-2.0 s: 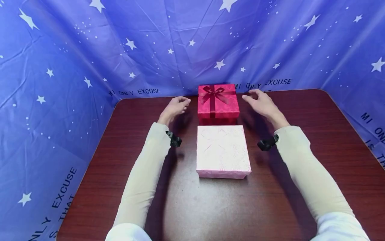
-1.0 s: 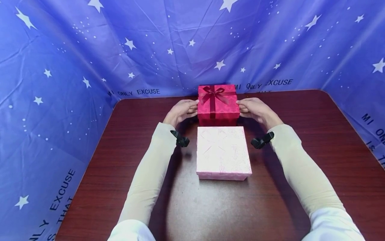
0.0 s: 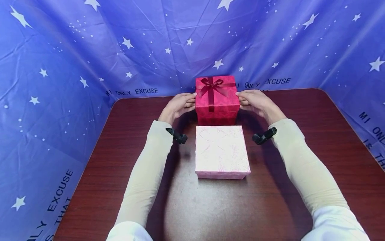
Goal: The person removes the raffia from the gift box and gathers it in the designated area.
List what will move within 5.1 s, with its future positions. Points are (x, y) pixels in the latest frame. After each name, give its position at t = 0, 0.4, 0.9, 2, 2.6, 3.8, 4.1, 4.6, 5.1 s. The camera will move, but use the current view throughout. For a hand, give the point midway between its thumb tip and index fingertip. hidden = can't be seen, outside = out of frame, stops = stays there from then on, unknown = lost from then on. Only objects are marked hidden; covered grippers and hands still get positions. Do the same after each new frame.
red gift box lid with bow: (217, 93) (216, 87) (215, 82) (210, 86) (201, 88) (175, 95) (169, 99) (159, 106) (156, 112)
left hand: (200, 95) (198, 89) (196, 82) (190, 84) (184, 86) (159, 95) (153, 99) (145, 105) (143, 112)
right hand: (239, 94) (239, 87) (238, 83) (236, 82) (227, 82) (199, 90) (192, 93) (181, 100) (176, 109)

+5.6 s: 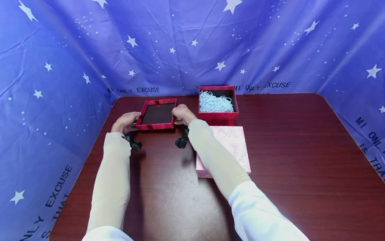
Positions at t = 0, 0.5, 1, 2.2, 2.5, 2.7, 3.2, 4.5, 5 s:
bunch of light blue raffia: (215, 103) (215, 103) (215, 103) (215, 103) (215, 103) (215, 103) (216, 104) (213, 101) (218, 95)
left hand: (143, 114) (142, 114) (140, 113) (184, 90) (197, 93) (200, 94) (203, 99) stops
right hand: (176, 113) (174, 113) (174, 108) (205, 79) (215, 81) (219, 85) (215, 98) (217, 98) (223, 89)

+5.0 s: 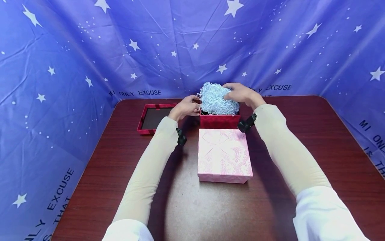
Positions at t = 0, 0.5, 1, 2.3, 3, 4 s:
bunch of light blue raffia: (219, 99) (223, 94) (234, 87) (272, 93) (281, 109) (282, 115)
right hand: (225, 91) (231, 85) (245, 75) (286, 83) (294, 98) (288, 105)

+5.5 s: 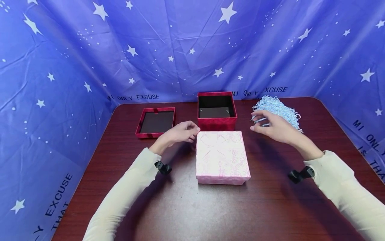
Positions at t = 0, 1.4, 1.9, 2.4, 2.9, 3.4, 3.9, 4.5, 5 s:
pink gift box lid with bow: (222, 155) (223, 155) (223, 155) (223, 153) (223, 151) (223, 150) (224, 141) (222, 127) (223, 113)
left hand: (202, 131) (204, 143) (204, 142) (204, 141) (204, 140) (204, 138) (202, 127) (199, 121) (199, 110)
right hand: (254, 121) (244, 145) (245, 145) (245, 144) (246, 141) (247, 139) (249, 130) (249, 118) (250, 114)

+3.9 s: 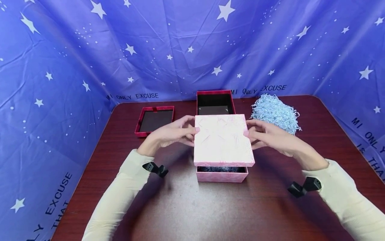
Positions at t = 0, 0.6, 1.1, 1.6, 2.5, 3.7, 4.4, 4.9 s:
pink gift box lid with bow: (223, 140) (220, 125) (222, 112) (221, 108) (217, 106) (176, 116) (159, 127) (149, 137)
left hand: (201, 126) (198, 120) (198, 109) (196, 103) (194, 108) (154, 119) (138, 132) (129, 141)
right hand: (247, 129) (248, 117) (249, 112) (250, 108) (245, 109) (202, 121) (182, 133) (169, 143)

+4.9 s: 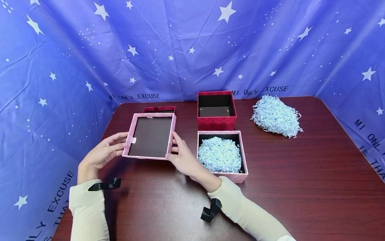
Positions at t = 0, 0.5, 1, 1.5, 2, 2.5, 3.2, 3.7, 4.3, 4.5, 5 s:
pink gift box lid with bow: (150, 137) (147, 145) (146, 151) (145, 155) (145, 156) stops
left hand: (130, 141) (129, 149) (128, 155) (127, 158) (128, 159) (126, 155) (121, 141) (144, 132) (173, 132) (184, 135) (198, 139)
right hand: (170, 143) (166, 152) (166, 157) (165, 162) (166, 162) (166, 163) (162, 153) (168, 144) (192, 136) (199, 135) (213, 136)

